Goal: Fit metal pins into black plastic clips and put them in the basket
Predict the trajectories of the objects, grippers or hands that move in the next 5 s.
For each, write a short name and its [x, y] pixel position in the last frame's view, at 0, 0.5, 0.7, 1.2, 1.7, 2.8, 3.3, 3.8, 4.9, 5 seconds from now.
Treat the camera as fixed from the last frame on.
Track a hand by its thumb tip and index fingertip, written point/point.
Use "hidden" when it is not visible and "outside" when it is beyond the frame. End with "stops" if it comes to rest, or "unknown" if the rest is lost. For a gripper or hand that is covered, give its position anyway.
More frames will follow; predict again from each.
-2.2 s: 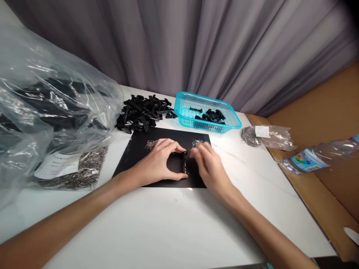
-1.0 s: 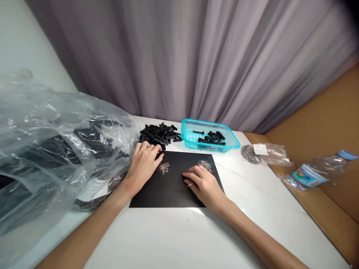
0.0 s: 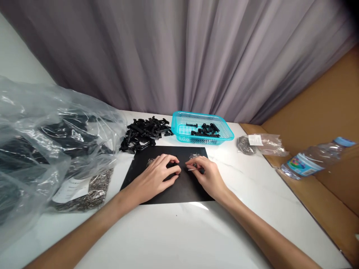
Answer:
black plastic clip: [173, 167] [180, 166] stops
thin metal tool: [191, 170] [189, 171] [188, 171] hidden hidden hidden hidden [194, 173] [208, 156] hidden
left hand: [176, 175]/[178, 176] [179, 177]/[178, 168] [180, 177]/[182, 156] [182, 181]/[184, 159] [178, 179]/[181, 157] [178, 177]/[182, 159] [180, 176]/[184, 159] [181, 178]/[181, 159] stops
right hand: [190, 166]/[186, 166] [189, 169]/[184, 171] [187, 171]/[183, 172] [186, 169]/[184, 170] [183, 174]/[181, 175] [181, 178]/[181, 180] [178, 179]/[183, 180] [196, 161]/[188, 170] [202, 155]/[198, 168] [187, 166]/[184, 168]

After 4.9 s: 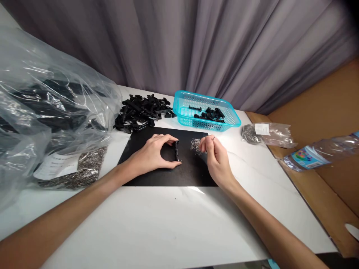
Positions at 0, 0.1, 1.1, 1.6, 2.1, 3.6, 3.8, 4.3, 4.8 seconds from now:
black plastic clip: [177, 152] [177, 151] [199, 116] hidden hidden hidden hidden hidden hidden
black plastic clip: hidden hidden hidden [165, 143] [171, 146] [169, 152] [174, 150] [178, 154] [185, 157]
left hand: [178, 163]/[178, 143] [177, 163]/[178, 143] [134, 126]/[131, 124] [172, 136]/[171, 137] [172, 139]/[173, 137] [179, 145]/[179, 144] [183, 153]/[180, 144] [186, 169]/[184, 145] [191, 174]/[190, 146]
right hand: [205, 138]/[198, 152] [186, 150]/[183, 152] [208, 116]/[206, 115] [182, 150]/[179, 142] [191, 158]/[184, 152] [199, 156]/[195, 160] [197, 152]/[194, 154] [192, 150]/[190, 150] [191, 151]/[190, 149]

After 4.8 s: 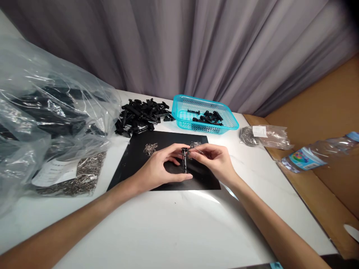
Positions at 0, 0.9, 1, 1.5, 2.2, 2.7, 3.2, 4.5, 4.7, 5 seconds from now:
thin metal tool: hidden hidden hidden [191, 157] [184, 172] [183, 175] [218, 146] [188, 154] [186, 152] [182, 159]
left hand: [191, 178]/[190, 150] [191, 176]/[189, 150] [191, 176]/[188, 151] [191, 175]/[190, 151] [187, 172]/[188, 152] [185, 174]/[187, 157] [187, 176]/[189, 152] [186, 171]/[184, 150] stops
right hand: [191, 155]/[190, 153] [192, 153]/[188, 154] [192, 153]/[186, 153] [189, 154]/[185, 154] [190, 161]/[179, 153] [188, 163]/[177, 157] [210, 142]/[195, 145] [190, 155]/[187, 145] [189, 157]/[184, 151] [188, 158]/[180, 151]

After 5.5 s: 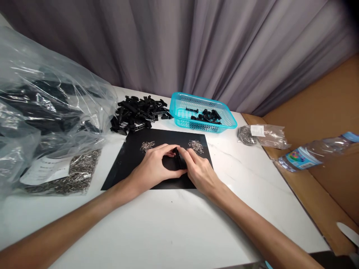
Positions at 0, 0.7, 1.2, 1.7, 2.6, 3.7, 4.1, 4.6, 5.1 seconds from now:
black plastic clip: [179, 158] [180, 159] [180, 159] [179, 160] [178, 159] [168, 145] [171, 145] [182, 158] [182, 161]
left hand: [183, 168]/[182, 149] [183, 171]/[183, 149] [186, 172]/[183, 149] [182, 171]/[184, 150] [183, 172]/[179, 147] [180, 155]/[170, 132] [182, 157]/[173, 134] [187, 170]/[187, 145] [184, 172]/[189, 146]
right hand: [191, 161]/[177, 148] [191, 163]/[179, 149] [184, 158]/[179, 146] [184, 160]/[178, 151] [191, 155]/[186, 150] [188, 151]/[185, 150] [186, 153]/[186, 158] [192, 153]/[187, 152] [191, 155]/[183, 154]

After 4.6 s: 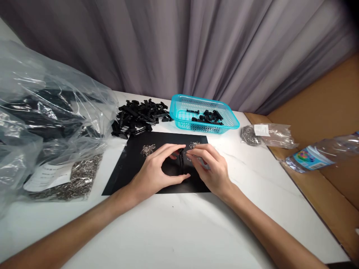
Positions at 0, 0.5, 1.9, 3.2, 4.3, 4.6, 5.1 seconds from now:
thin metal tool: hidden hidden [184, 171] [188, 156] [185, 158] [185, 156] hidden
left hand: [188, 174]/[188, 147] [185, 176]/[190, 149] [182, 178]/[188, 156] [184, 177]/[187, 157] [185, 176]/[182, 157] [185, 175]/[183, 158] [184, 175]/[183, 160]
right hand: [192, 156]/[187, 155] [191, 158]/[183, 157] [186, 167]/[177, 164] [194, 150]/[191, 153] [190, 161]/[183, 144] [186, 162]/[181, 153] [188, 166]/[179, 157]

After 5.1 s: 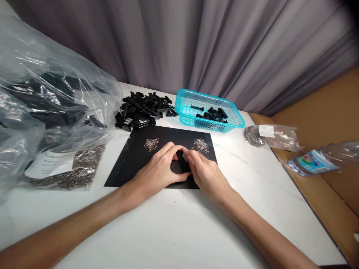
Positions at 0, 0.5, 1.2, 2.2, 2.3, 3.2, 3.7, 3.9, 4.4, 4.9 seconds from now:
black plastic clip: [183, 161] [183, 161] [181, 160] [173, 144] [173, 143] [184, 155] [186, 161] stops
left hand: [187, 171]/[186, 155] [187, 170]/[186, 154] [189, 171]/[184, 154] [177, 155]/[177, 129] [178, 154]/[175, 128] [187, 167]/[190, 138] [187, 169]/[192, 146] [187, 170]/[192, 147] stops
right hand: [190, 162]/[182, 153] [191, 161]/[182, 151] [200, 160]/[191, 147] [190, 160]/[184, 155] [190, 159]/[184, 154] [197, 153]/[192, 152] [194, 157]/[186, 154] [193, 158]/[186, 155] [193, 157]/[185, 155] [193, 154]/[186, 154]

